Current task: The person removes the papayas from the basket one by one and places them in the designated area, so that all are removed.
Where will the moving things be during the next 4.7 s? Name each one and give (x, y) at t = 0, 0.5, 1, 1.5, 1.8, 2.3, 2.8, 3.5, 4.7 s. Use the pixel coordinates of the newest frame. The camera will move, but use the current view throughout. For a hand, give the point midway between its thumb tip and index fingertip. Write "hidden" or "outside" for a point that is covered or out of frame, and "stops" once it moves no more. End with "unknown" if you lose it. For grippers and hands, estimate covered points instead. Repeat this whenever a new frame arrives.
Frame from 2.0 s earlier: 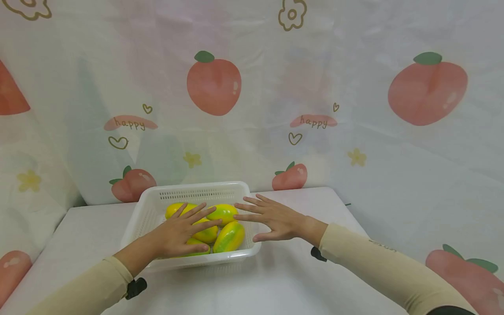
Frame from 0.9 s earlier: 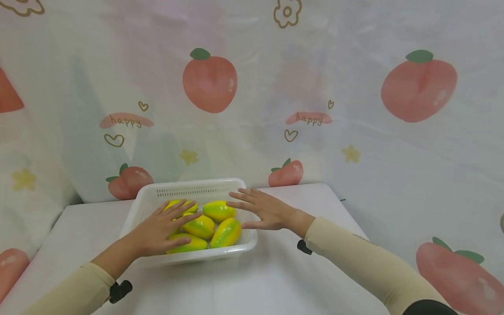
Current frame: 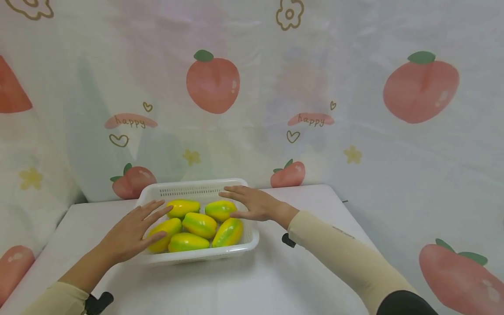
left hand: (179, 221) (160, 216) (145, 219) (138, 221) (136, 223) (137, 227) (138, 233) stops
right hand: (234, 205) (230, 198) (228, 196) (226, 196) (227, 195) (227, 197) (225, 198) (225, 201) (227, 205)

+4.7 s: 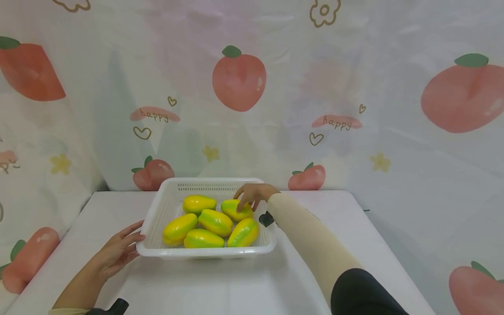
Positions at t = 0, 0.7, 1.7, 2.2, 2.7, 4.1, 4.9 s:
yellow-green papaya: (237, 210) (238, 208) (243, 203) (246, 202) (252, 198) (278, 193) (284, 197)
right hand: (244, 205) (246, 202) (251, 198) (255, 197) (261, 193) (288, 187) (296, 194)

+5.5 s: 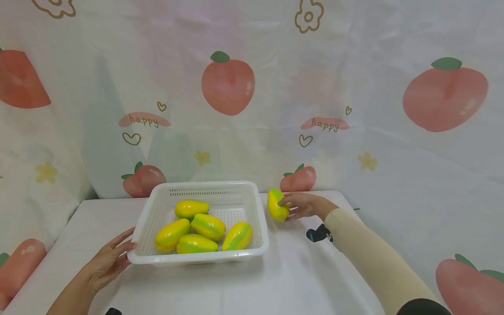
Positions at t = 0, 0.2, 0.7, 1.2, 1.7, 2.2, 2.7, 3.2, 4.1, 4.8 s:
right hand: (289, 200) (289, 201) (289, 205) (290, 207) (291, 206) (292, 205) (298, 206) (302, 202) (275, 204) (260, 214)

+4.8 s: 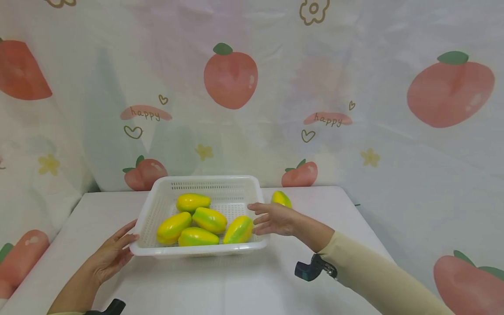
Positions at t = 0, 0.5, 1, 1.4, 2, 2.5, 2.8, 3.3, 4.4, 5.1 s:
yellow-green papaya: (238, 231) (238, 231) (234, 232) (233, 231) (230, 229) (229, 229) (229, 230) (228, 229) (232, 223) (237, 214)
right hand: (261, 209) (253, 214) (247, 217) (243, 219) (244, 220) (241, 223) (241, 223) (241, 222) (241, 215) (247, 205)

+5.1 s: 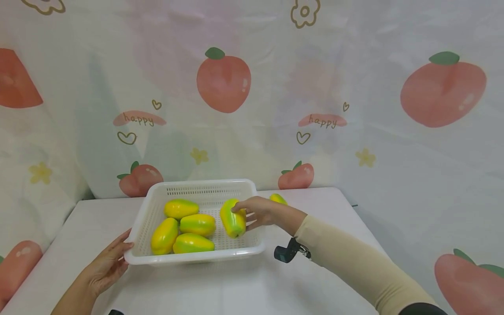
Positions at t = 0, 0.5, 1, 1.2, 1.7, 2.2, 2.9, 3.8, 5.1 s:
yellow-green papaya: (233, 218) (243, 211) (252, 206) (257, 204) (271, 197) (285, 192) (294, 191) (296, 202) (295, 207)
right hand: (242, 209) (253, 202) (263, 197) (269, 195) (285, 187) (298, 183) (307, 185) (310, 195) (313, 199)

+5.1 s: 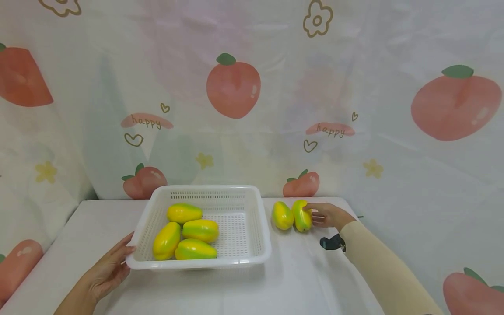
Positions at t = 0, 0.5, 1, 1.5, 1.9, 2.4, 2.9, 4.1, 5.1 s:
right hand: (319, 207) (316, 193) (288, 194) (256, 198) (236, 207) (224, 212) (218, 217) (212, 224) (212, 225)

